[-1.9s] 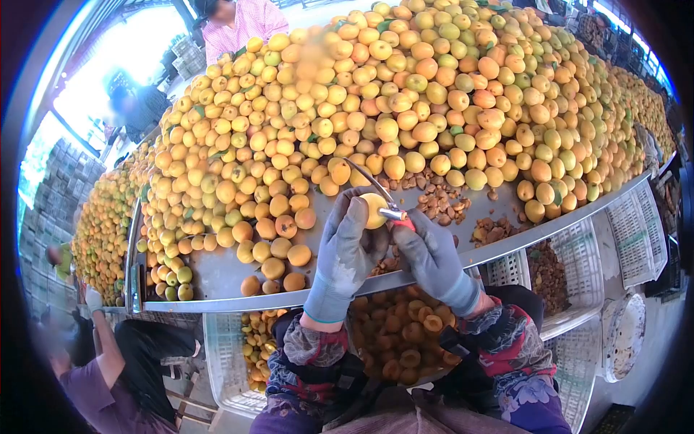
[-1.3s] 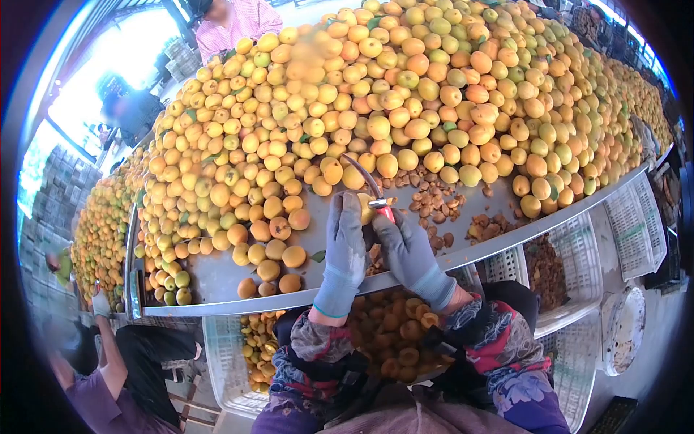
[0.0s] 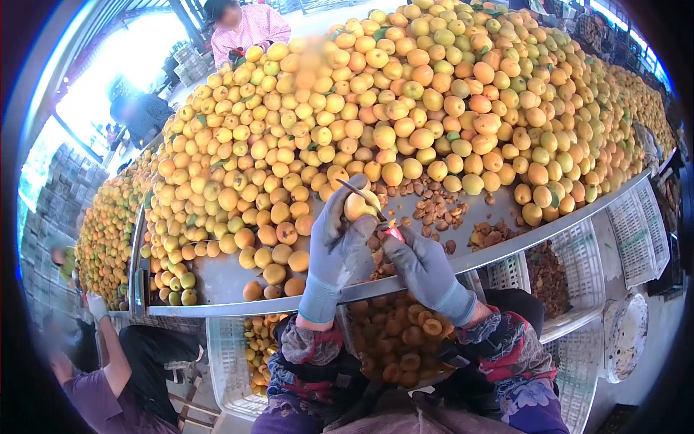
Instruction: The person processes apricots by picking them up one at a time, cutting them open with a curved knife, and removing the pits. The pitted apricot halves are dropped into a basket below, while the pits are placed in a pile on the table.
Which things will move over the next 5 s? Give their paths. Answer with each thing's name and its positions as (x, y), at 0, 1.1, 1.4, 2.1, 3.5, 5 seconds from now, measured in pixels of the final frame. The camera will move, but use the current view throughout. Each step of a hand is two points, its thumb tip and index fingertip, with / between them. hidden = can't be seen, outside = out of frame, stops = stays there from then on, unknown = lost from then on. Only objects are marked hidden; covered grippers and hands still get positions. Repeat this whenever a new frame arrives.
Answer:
curved knife with red handle: (385, 221) (372, 235) (377, 231) (375, 239) (405, 209) (428, 182)
yellow apricot: (361, 206) (341, 201) (350, 201) (348, 208) (399, 231) (399, 227)
left hand: (368, 213)/(362, 182) (333, 201)/(331, 182) (338, 199)/(344, 187) (321, 200)/(350, 192) (390, 227)/(400, 222) (368, 211)/(391, 211)
right hand: (388, 242)/(385, 240) (370, 254)/(383, 243) (373, 251)/(389, 242) (373, 256)/(390, 251) (390, 236)/(395, 222) (405, 204)/(407, 205)

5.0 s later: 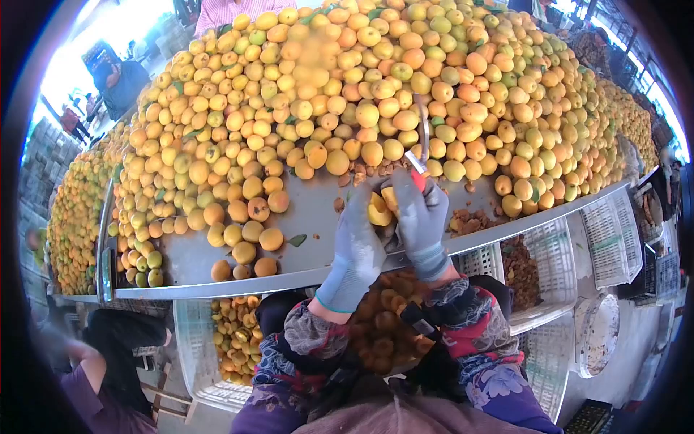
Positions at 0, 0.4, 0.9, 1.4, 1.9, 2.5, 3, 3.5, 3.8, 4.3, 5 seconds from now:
curved knife with red handle: (416, 162) (437, 159) (413, 172) (505, 155) (481, 184) (473, 157) (462, 167) (452, 178) (497, 159) (496, 170) (470, 161)
yellow apricot: (382, 206) (417, 202) (383, 212) (398, 225) (404, 230) (404, 227) (404, 229) (409, 229) (404, 226) (412, 240) (412, 235)
left hand: (349, 188)/(374, 189) (410, 256)/(401, 201) (393, 224)/(381, 196) (407, 239)/(408, 206) (414, 248)/(417, 210) (409, 249)/(408, 196) (409, 248)/(411, 197) (411, 244)/(417, 202) (411, 243)/(407, 200) (424, 261)/(420, 212) (423, 250)/(418, 206)
right hand: (391, 183)/(393, 184) (434, 178)/(411, 183) (407, 187)/(391, 185) (488, 158)/(462, 178) (458, 189)/(440, 186) (481, 164)/(448, 182) (471, 168)/(442, 186) (462, 171)/(438, 186) (498, 165)/(465, 179) (485, 184)/(447, 197) (481, 165)/(448, 182)

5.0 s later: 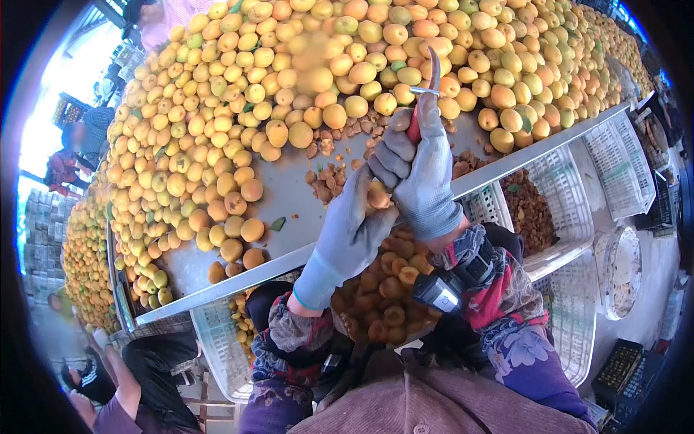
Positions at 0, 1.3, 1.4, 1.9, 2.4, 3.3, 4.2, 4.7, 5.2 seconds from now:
curved knife with red handle: (424, 97) (415, 110) (411, 110) (387, 105) (336, 133) (308, 179) (310, 180) (311, 186) (313, 189)
yellow-orange apricot: (252, 230) (252, 230) (252, 230) (243, 211) (276, 156) (267, 167) (276, 163) (267, 159) (264, 156)
left hand: (393, 211)/(378, 161) (210, 309)/(202, 295) (209, 295)/(194, 282) (257, 226)/(239, 198) (245, 151)/(287, 129) (266, 187)/(274, 132) (282, 176)/(280, 140) (254, 166)/(264, 133) (236, 161)/(263, 141)
right hand: (439, 98)/(403, 127) (418, 102)/(398, 129) (416, 105)/(395, 132) (390, 113)/(370, 136) (350, 149)/(333, 168) (322, 196)/(324, 210) (315, 201)/(318, 213) (312, 203)/(324, 200) (313, 207)/(327, 197)

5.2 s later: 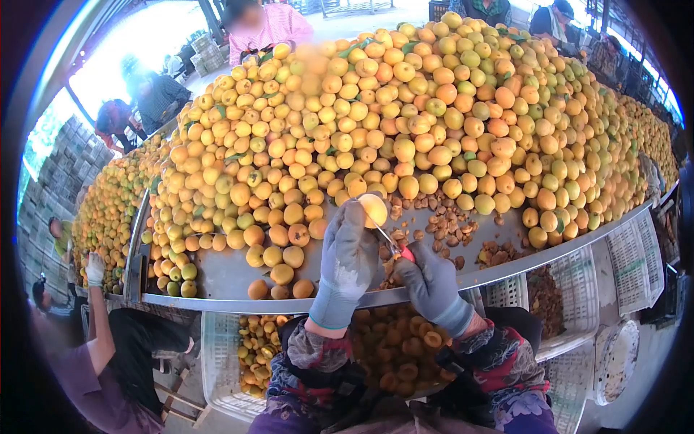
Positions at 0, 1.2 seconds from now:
curved knife with red handle: (398, 248) (438, 223)
yellow-orange apricot: (371, 210) (357, 215)
left hand: (349, 206)/(370, 197) (328, 195)/(370, 200)
right hand: (396, 263)/(405, 257) (426, 259)/(426, 239)

